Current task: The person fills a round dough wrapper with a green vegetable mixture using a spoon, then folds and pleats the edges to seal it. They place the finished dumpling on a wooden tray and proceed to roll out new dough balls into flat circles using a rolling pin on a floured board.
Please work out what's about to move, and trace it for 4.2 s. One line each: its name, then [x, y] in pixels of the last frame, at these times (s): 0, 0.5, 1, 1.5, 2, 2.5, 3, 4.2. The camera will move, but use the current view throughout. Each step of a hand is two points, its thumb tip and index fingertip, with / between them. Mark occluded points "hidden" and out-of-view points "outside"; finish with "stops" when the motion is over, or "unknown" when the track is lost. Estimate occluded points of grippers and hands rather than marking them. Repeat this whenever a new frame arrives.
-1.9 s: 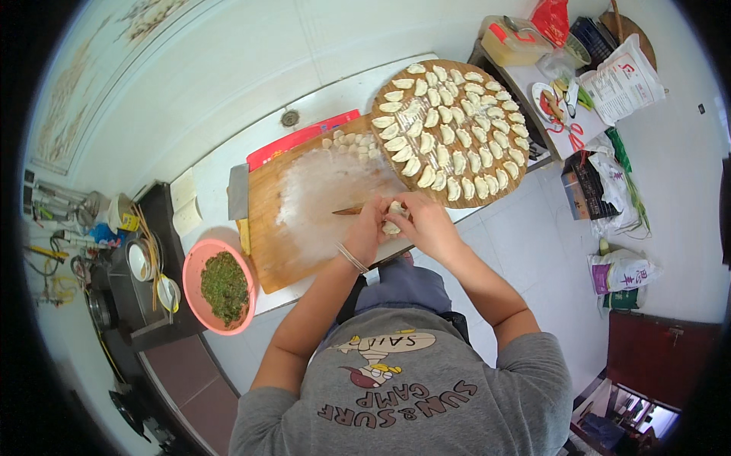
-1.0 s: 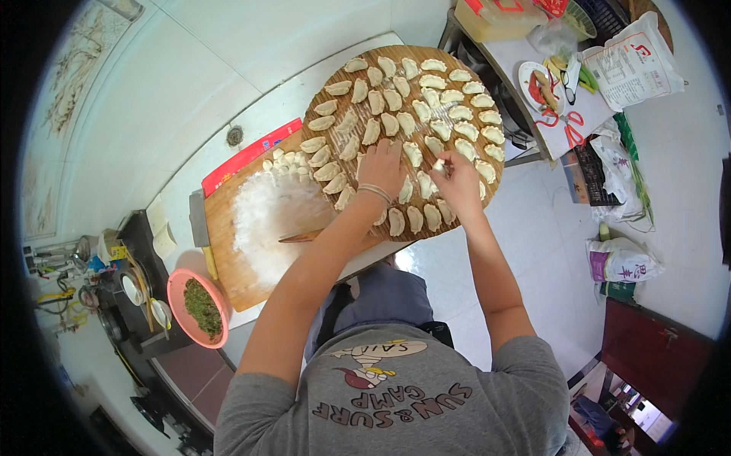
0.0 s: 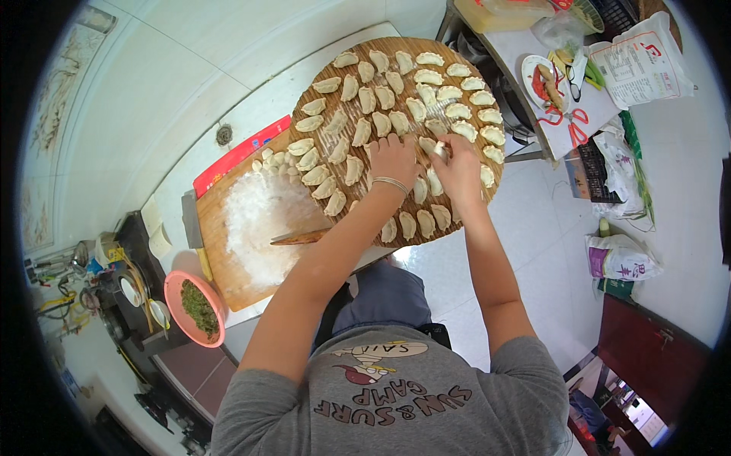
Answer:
pleated dumpling: [440, 148] [443, 147] [435, 142] [434, 133] [434, 125] [435, 126] [431, 133] hidden
dough piece: hidden hidden hidden hidden hidden hidden [250, 172] [284, 202]
left hand: [417, 167]/[404, 147] [421, 164]/[414, 145] [396, 163]/[394, 143] [381, 166]/[382, 149] [398, 161]/[402, 140] [335, 208]/[332, 188] [309, 243]/[300, 227] [288, 209]/[281, 203]
right hand: [435, 156]/[443, 139] [438, 154]/[445, 137] [430, 151]/[438, 133] [411, 143]/[418, 129] [431, 152]/[430, 135] [431, 152]/[435, 136] [433, 144]/[441, 133] [330, 249]/[327, 238]

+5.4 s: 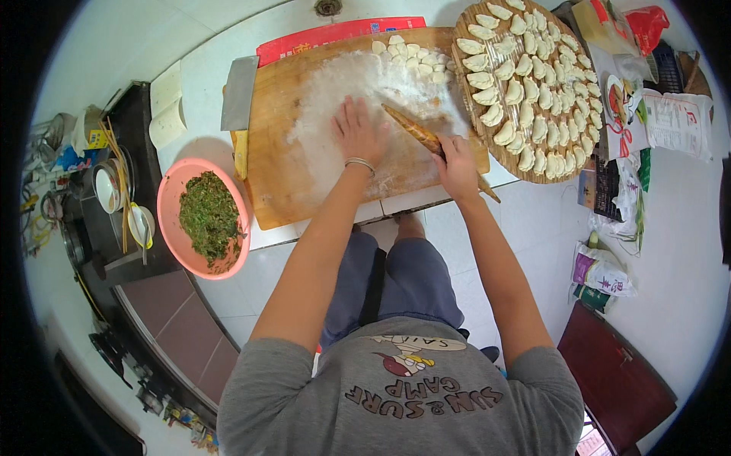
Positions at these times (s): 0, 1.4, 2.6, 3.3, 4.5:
tapered wooden rolling pin: [436, 148] [358, 155] [389, 139] [367, 131] [381, 126]
dough piece: hidden [370, 142] [370, 142] [370, 142] [390, 146]
left hand: [383, 125]/[360, 100] [339, 153]/[326, 125] [361, 164]/[344, 131] [346, 138]/[334, 110] [382, 145]/[380, 140]
right hand: [437, 157]/[440, 136] [388, 157]/[389, 130] [421, 160]/[426, 144] [401, 121]/[400, 94] [417, 142]/[420, 148]

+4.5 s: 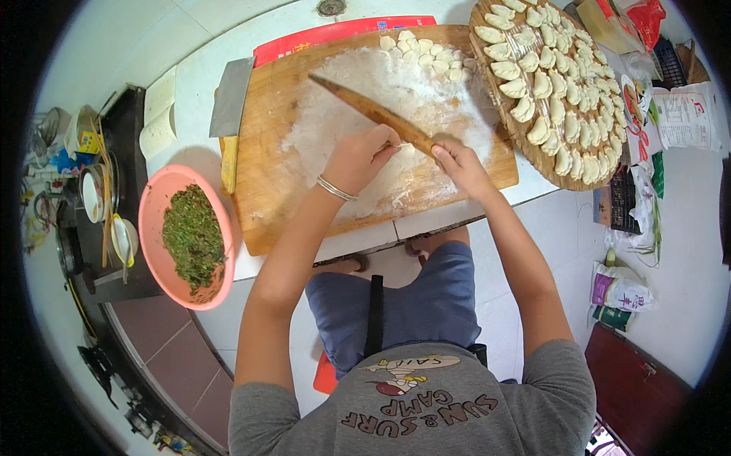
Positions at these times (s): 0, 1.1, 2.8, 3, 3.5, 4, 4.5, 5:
dough piece: [402, 153] [370, 151] [371, 152] [370, 152] [368, 151] [368, 151] [367, 148] [357, 157]
left hand: [392, 151]/[389, 146] [363, 147]/[365, 143] [368, 139]/[360, 139] [368, 137]/[359, 138] [363, 128]/[352, 131] [417, 229]/[407, 219] [399, 167]/[381, 134] [384, 186]/[368, 146]
right hand: [433, 150]/[437, 158] [431, 137]/[433, 142] [430, 140]/[430, 146] [430, 140]/[430, 144] [430, 139]/[430, 144] [432, 139]/[431, 141] [432, 138]/[433, 146] [433, 138]/[434, 146]

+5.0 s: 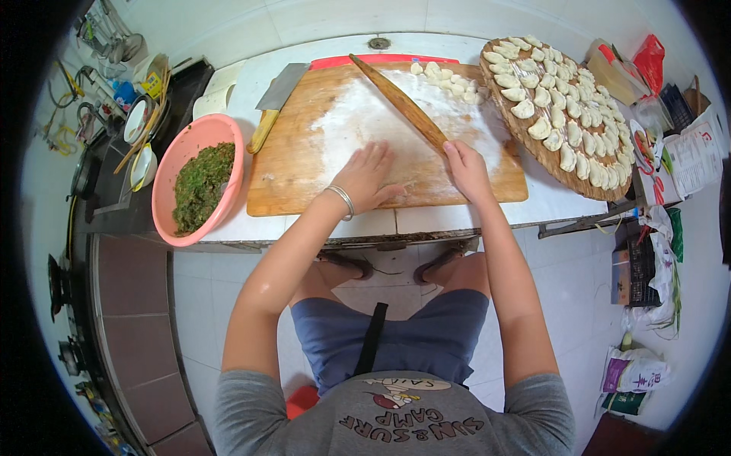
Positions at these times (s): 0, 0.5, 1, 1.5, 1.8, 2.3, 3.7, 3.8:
tapered wooden rolling pin: [413, 113] [413, 112] [412, 113] [401, 128] [390, 164] [391, 156] [414, 119] [414, 118]
dough piece: [375, 155] [349, 121] [398, 162] [392, 164] [392, 164] [392, 164] [391, 157] [393, 157]
left hand: [394, 186]/[387, 149] [379, 139]/[361, 112] [400, 188]/[401, 157] [364, 155]/[353, 118] [350, 167]/[336, 135] [354, 162]/[341, 134] [400, 179]/[398, 147] [398, 177]/[396, 147]
right hand: [445, 144]/[447, 158] [446, 144]/[450, 159] [445, 145]/[448, 159] [443, 152]/[450, 156] [431, 154]/[436, 146] [429, 160]/[429, 139] [449, 141]/[457, 138] [449, 142]/[457, 138]

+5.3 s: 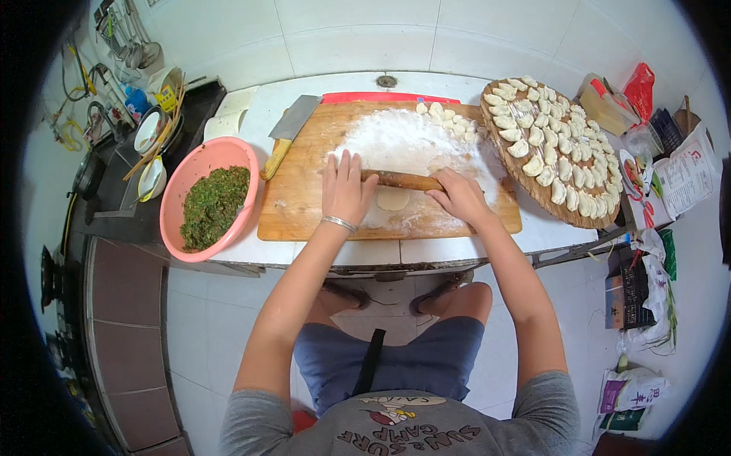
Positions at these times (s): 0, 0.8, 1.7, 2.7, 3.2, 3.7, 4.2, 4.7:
tapered wooden rolling pin: [405, 180] [413, 195] [413, 178] [419, 166] [396, 182] [408, 165] [435, 158] [442, 157]
dough piece: [393, 196] [393, 196] [393, 196] [393, 196] [393, 196] [393, 196] [392, 196] [377, 172]
left hand: [372, 181]/[356, 159] [368, 203]/[363, 176] [389, 188]/[380, 166] [382, 205]/[368, 171] [360, 191]/[341, 165] [388, 191]/[370, 159] [402, 212]/[400, 186] [396, 188]/[389, 163]
right hand: [431, 195]/[437, 181] [446, 208]/[450, 194] [438, 189]/[444, 181] [449, 185]/[455, 177] [425, 182]/[421, 162] [433, 181]/[437, 170] [453, 177]/[461, 171] [456, 175]/[465, 170]

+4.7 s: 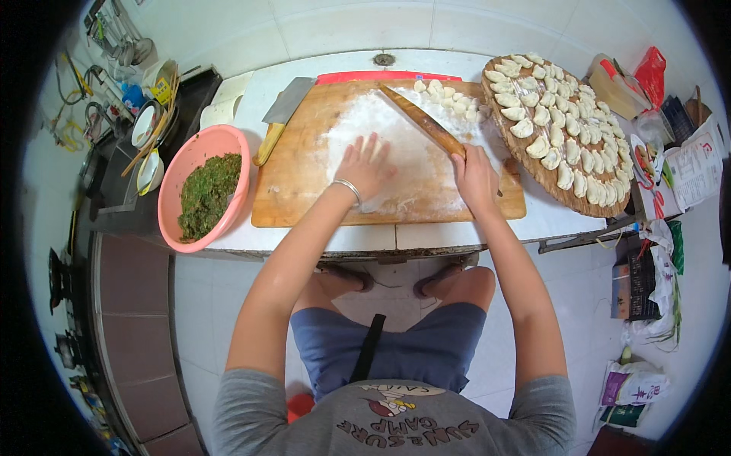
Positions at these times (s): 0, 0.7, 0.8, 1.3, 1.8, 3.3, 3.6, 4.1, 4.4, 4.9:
tapered wooden rolling pin: [440, 136] [455, 121] [453, 123] [454, 120] [441, 130] [444, 137] [439, 139] [433, 139] [392, 188] [385, 186]
dough piece: [368, 154] [324, 129] stops
dough piece: [419, 85] [419, 85] [417, 86] [407, 121] [383, 187] stops
left hand: [392, 170]/[384, 143] [415, 112]/[412, 93] [419, 100]/[418, 86] [405, 133]/[401, 127] [386, 195]/[385, 177] [387, 165]/[384, 154] [385, 198]/[386, 180] [375, 195]/[369, 164] [347, 200]/[335, 168] [350, 207]/[335, 174]
right hand: [454, 155]/[464, 149] [470, 155]/[482, 147] [470, 155]/[480, 148] [467, 151]/[478, 144] [455, 153]/[466, 153] [455, 155]/[467, 153] [450, 156]/[463, 156] [451, 160]/[460, 152] [422, 193]/[424, 176] [414, 195]/[413, 162]

